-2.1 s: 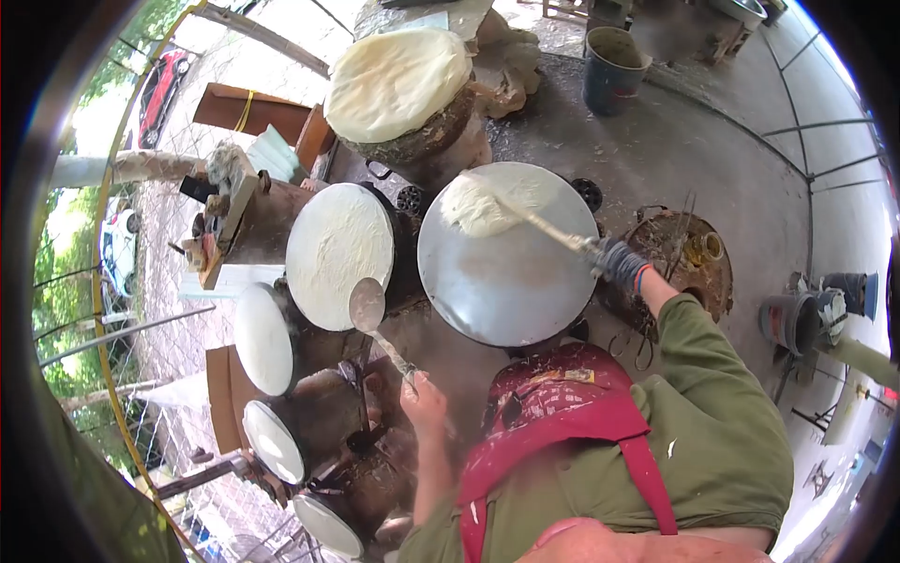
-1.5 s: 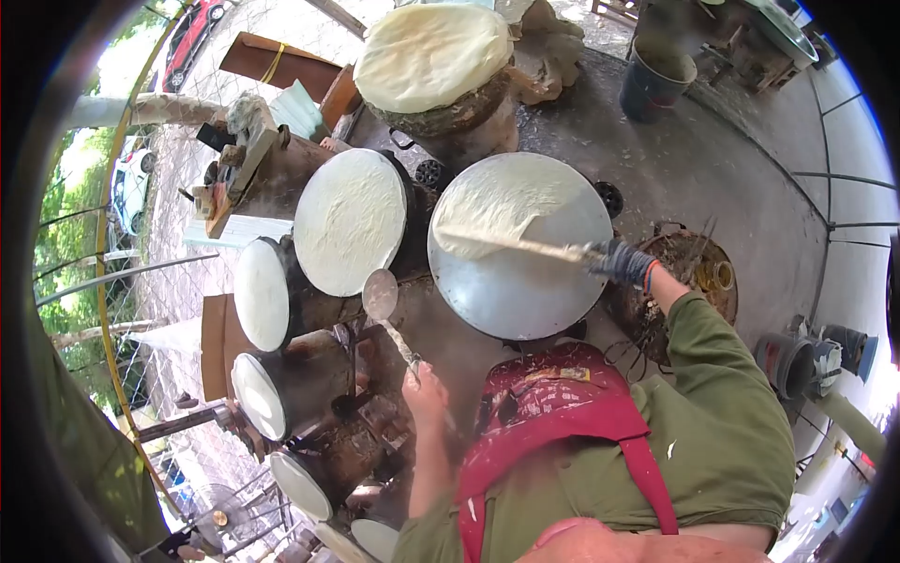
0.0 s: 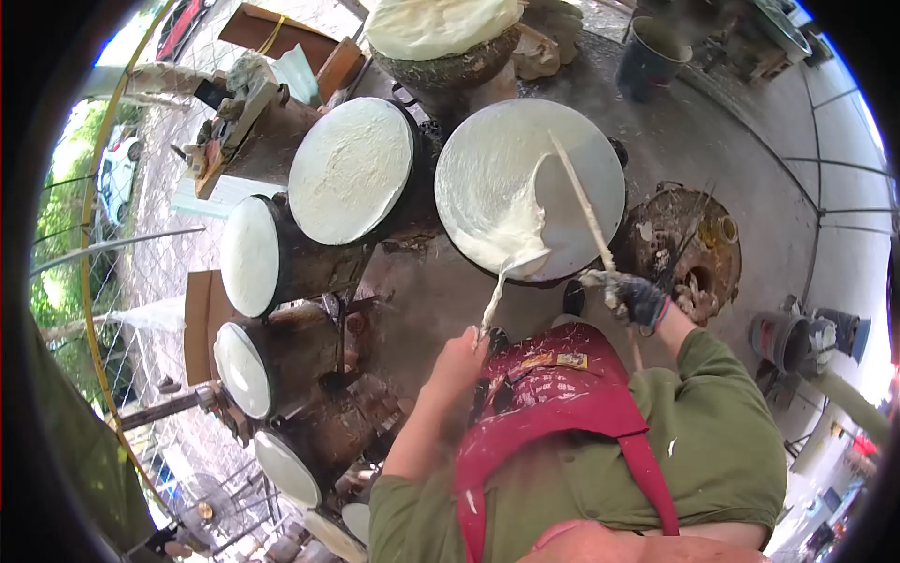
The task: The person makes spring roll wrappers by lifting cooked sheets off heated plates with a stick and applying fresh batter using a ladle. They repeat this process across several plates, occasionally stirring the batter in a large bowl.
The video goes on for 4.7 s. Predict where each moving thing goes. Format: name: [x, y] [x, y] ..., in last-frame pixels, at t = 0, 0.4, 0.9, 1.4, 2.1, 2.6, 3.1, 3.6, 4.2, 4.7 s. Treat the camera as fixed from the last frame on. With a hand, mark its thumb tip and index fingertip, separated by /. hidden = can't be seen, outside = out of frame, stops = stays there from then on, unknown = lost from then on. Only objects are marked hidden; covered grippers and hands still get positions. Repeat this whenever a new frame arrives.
metal ladle: [496, 297] [346, 327] [370, 357] [409, 351] [472, 339] [517, 230] [535, 204] [499, 256] [322, 380] [241, 370]
long wooden spreading stick: [598, 239] [484, 267] [541, 279] [611, 241] [581, 146] [643, 219] [581, 251] [631, 246] [477, 249] [352, 272]
left hand: [484, 340]/[475, 343] [369, 366]/[375, 371] [393, 390]/[401, 394] unknown
right hand: [612, 281]/[595, 276] [483, 278]/[483, 280] [547, 300]/[555, 298] [623, 266]/[630, 264] [592, 159]/[601, 148] [654, 242]/[650, 255] [598, 287]/[595, 296] [636, 265]/[630, 276] [514, 278]/[517, 255] [365, 291]/[374, 274]

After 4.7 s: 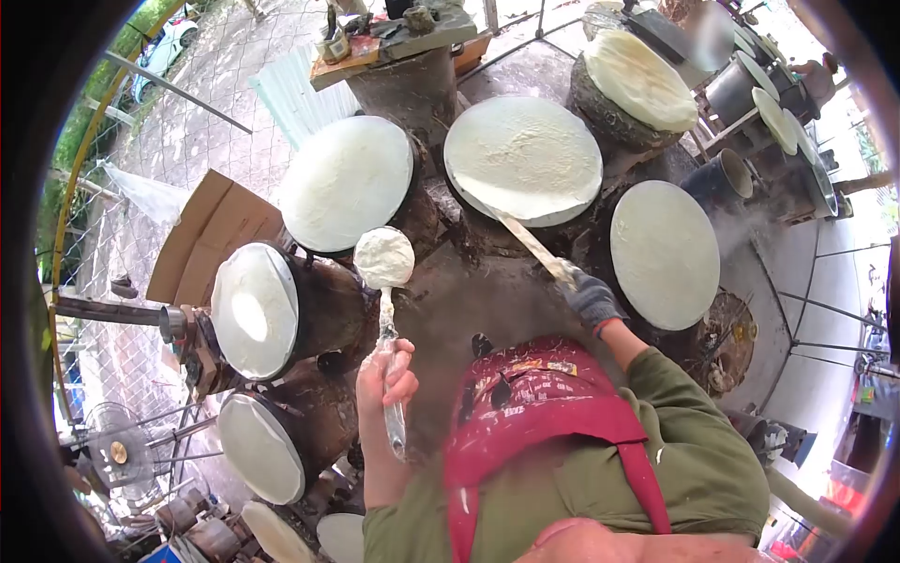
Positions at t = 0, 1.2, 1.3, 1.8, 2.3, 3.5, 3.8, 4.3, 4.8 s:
metal ladle: [385, 312] [402, 127] [426, 116] [545, 88] [555, 134] [423, 134] [426, 157] [423, 181] [420, 164]
long wooden spreading stick: [546, 258] outside outside [704, 121] [629, 149] [571, 171] [557, 159] [560, 140] [537, 162]
round spring roll wrapper: [523, 158] [619, 42] [637, 35] [639, 85] stops
left hand: [384, 348]/[407, 347] [383, 149]/[402, 159] [409, 135]/[428, 146] [538, 98]/[554, 116] [547, 152]/[543, 140] [428, 161]/[426, 168] [434, 183]/[435, 192] [433, 207]/[434, 215] [431, 188]/[426, 197]
right hand: [560, 283]/[568, 270] outside outside [686, 119]/[696, 127] [632, 175]/[635, 171] [574, 184]/[574, 189] [571, 173]/[570, 177] [583, 160]/[580, 161] [577, 174]/[574, 173]

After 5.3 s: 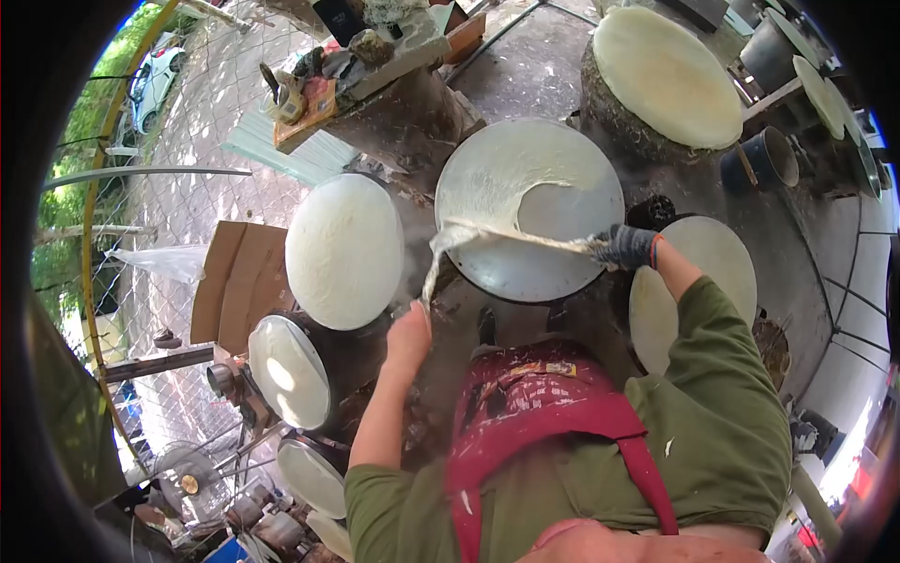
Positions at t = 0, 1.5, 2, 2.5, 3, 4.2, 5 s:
metal ladle: [430, 279] [407, 345] [441, 332] [437, 340] [454, 329] [506, 273] [304, 486]
long wooden spreading stick: [548, 242] [562, 307] [605, 242] [619, 253] [589, 282] [552, 300] [391, 386]
left hand: [424, 314]/[417, 316] [427, 386]/[431, 386] [455, 373]/[458, 376] [456, 379]/[462, 385] [469, 368]/[476, 375] [520, 277]/[522, 279] [317, 503]/[327, 502]
right hand: [596, 259]/[594, 255] [573, 330]/[583, 326] [609, 265]/[626, 249] [610, 277]/[614, 269] [605, 303]/[599, 314] [557, 328]/[558, 331] [439, 415]/[433, 398]

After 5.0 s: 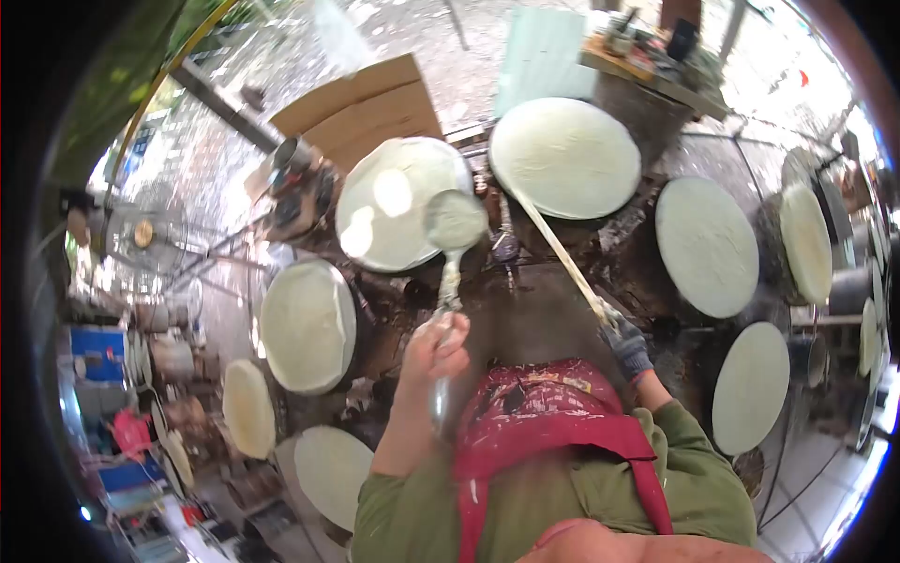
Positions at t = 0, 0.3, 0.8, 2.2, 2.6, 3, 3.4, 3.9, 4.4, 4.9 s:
metal ladle: [450, 281] [308, 399] [342, 499] [341, 537] [365, 560] outside outside outside outside outside
long wooden spreading stick: [574, 272] [483, 213] [427, 143] [267, 271] [254, 298] [163, 384] [215, 470] [263, 460] [380, 518] [477, 543]
round spring roll wrapper: [402, 203] [402, 203] [398, 208] [324, 328] [322, 327] [251, 358] [223, 420] [252, 409] stops
left hand: [440, 317]/[464, 325] [317, 419]/[331, 415] [352, 514]/[354, 501] [360, 551]/[350, 538] outside/[374, 561] outside outside outside outside outside
right hand: [602, 326]/[607, 309] [480, 236]/[488, 238] [431, 163]/[442, 152] [289, 280]/[275, 254] [273, 296]/[261, 283] [179, 380]/[176, 374] [209, 454]/[208, 455] [259, 451]/[255, 454] [401, 526]/[392, 516] [495, 543]/[488, 532]

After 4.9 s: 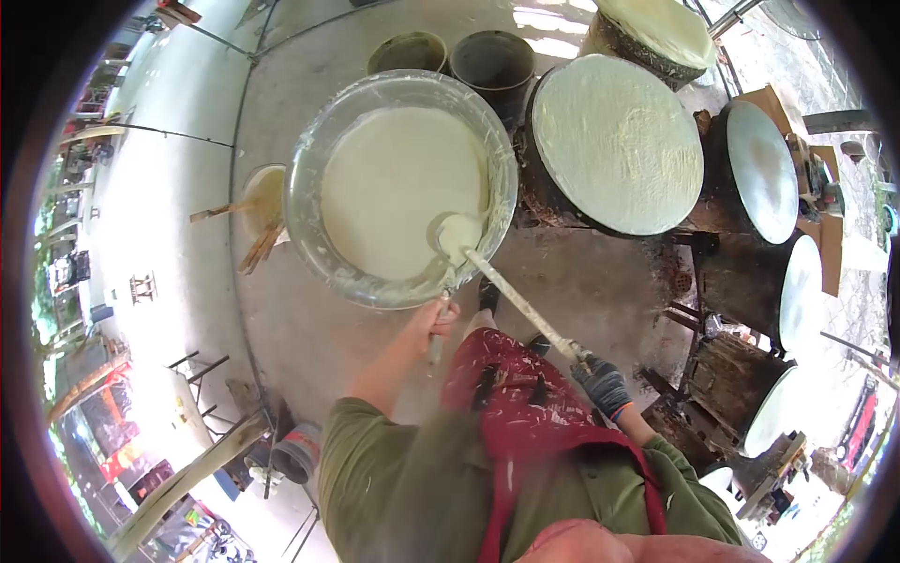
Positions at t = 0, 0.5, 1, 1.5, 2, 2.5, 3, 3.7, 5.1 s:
metal ladle: [449, 276] [380, 363] [545, 247] [817, 239] [803, 180] [773, 107] [757, 126] [773, 160] [757, 196]
long wooden spreading stick: [546, 329] [614, 370] [709, 316] [783, 300] [802, 227] [788, 209] [793, 192] [791, 186] [782, 215]
left hand: [445, 297]/[455, 312] [383, 407]/[406, 409] [543, 298]/[551, 321] [812, 241]/[811, 257] [806, 195]/[798, 191] [774, 133]/[769, 134] [762, 157]/[758, 162] [779, 189]/[777, 198] [758, 222]/[751, 219]
right hand: [572, 369]/[579, 352] [625, 417]/[630, 397] [699, 359]/[707, 344] [772, 332]/[774, 323] [799, 252]/[795, 253] [790, 235]/[792, 227] [798, 214]/[792, 213] [798, 211]/[792, 211] [798, 241]/[792, 239]

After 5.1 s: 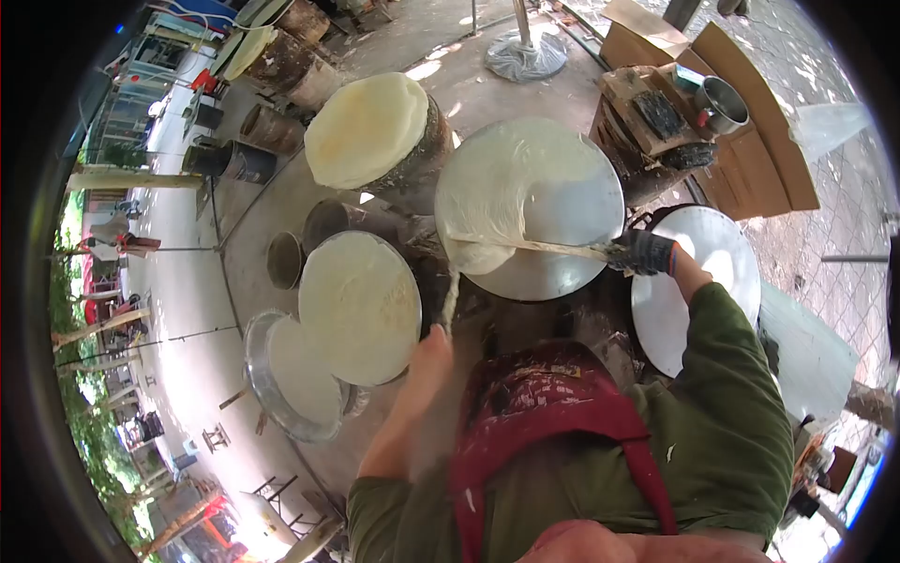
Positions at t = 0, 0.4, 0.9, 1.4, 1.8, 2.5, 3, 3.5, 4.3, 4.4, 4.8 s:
metal ladle: [451, 298] [378, 298] [352, 341] [403, 360] [432, 351] [461, 344] [475, 266] [500, 249] [724, 306] [741, 315] [747, 264]
long wooden spreading stick: [565, 249] [482, 313] [510, 297] [572, 296] [594, 270] [608, 289] [616, 259] [537, 296] [711, 380] [733, 379] [702, 348]
left hand: [449, 336]/[440, 338] [390, 348]/[393, 345] [368, 374]/[373, 375] [425, 391]/[431, 389] [453, 385]/[458, 385] [477, 378]/[482, 378] [486, 294]/[486, 305] [509, 262]/[512, 271] [706, 312]/[706, 330] [734, 320]/[730, 333] [733, 301]/[727, 291]
right hand: [612, 265]/[608, 263] [482, 307]/[480, 295] [516, 314]/[522, 308] [586, 322]/[592, 320] [607, 303]/[612, 302] [609, 317]/[603, 322] [626, 287]/[617, 291] [542, 343]/[545, 324] [691, 399]/[698, 390] [710, 404]/[718, 396] [689, 364]/[693, 359]

